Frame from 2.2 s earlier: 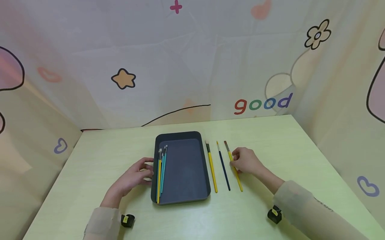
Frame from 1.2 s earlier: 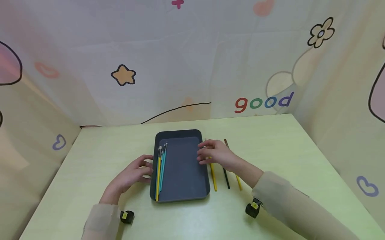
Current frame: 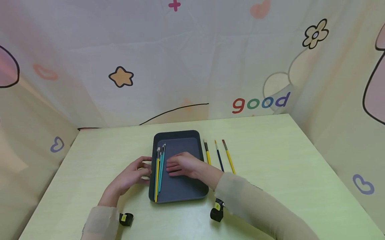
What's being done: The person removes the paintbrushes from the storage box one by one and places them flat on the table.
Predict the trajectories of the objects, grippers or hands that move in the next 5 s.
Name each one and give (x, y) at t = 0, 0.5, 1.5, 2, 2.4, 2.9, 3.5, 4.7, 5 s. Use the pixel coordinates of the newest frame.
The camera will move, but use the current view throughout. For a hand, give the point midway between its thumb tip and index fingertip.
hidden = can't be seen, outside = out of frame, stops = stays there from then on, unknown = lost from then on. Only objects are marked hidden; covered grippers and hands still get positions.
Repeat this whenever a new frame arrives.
yellow paintbrush with white bristles: (157, 175) (157, 175) (156, 174) (158, 174) (160, 173) (164, 172) (171, 169) (181, 166) (188, 165)
right hand: (171, 158) (167, 160) (160, 165) (162, 165) (164, 164) (166, 163) (173, 161) (183, 157) (188, 156)

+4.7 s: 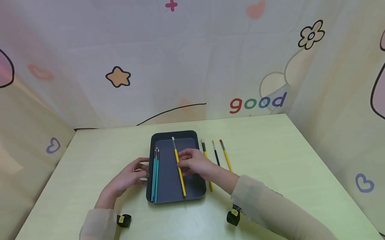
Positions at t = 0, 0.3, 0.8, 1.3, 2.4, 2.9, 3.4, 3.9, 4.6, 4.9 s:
yellow paintbrush with white bristles: (179, 166) (185, 165) (197, 163) (213, 161) (239, 162) stops
right hand: (180, 157) (186, 156) (197, 154) (212, 152) (234, 154) (237, 155) (234, 149) (209, 151) (179, 162) (172, 165)

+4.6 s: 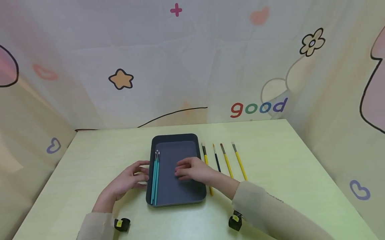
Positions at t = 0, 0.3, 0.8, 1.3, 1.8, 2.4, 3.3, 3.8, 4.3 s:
teal paintbrush with fine tip: (157, 178) (157, 178) (157, 178) (154, 177) (154, 176) (165, 172) (200, 164) (223, 161) (243, 162)
right hand: (180, 165) (172, 168) (164, 169) (159, 169) (158, 170) (168, 164) (201, 156) (222, 154) (240, 154)

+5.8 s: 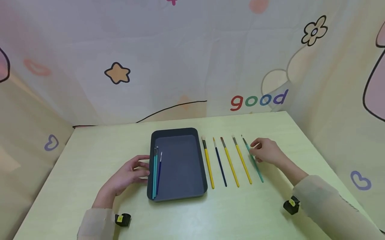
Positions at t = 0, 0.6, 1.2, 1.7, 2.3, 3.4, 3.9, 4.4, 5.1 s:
teal paintbrush with flat tip: (156, 172) (156, 172) (156, 172) (156, 172) (155, 172) (156, 172) (162, 171) (172, 167) (191, 160)
right hand: (247, 147) (213, 145) (185, 157) (173, 161) (163, 165) (160, 165) (165, 165) (174, 160) (192, 154)

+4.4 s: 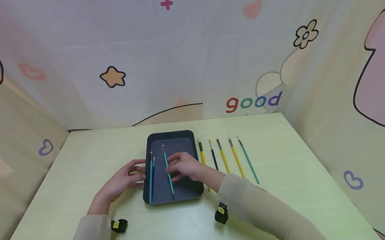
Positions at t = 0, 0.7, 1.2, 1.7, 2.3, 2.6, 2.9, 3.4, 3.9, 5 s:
teal paintbrush with flat tip: (168, 169) (187, 163) (203, 158) (217, 156) (231, 155) (237, 155) (244, 154) (252, 155) (257, 157) (256, 158)
right hand: (171, 162) (188, 157) (203, 152) (217, 151) (228, 149) (234, 149) (241, 148) (248, 151) (253, 153) (243, 143)

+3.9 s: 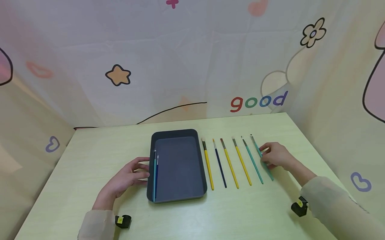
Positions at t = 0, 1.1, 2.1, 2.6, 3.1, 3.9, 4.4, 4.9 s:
right hand: (257, 153) (247, 143) (258, 151) (254, 147) (233, 141) (198, 143) (182, 155) (173, 161)

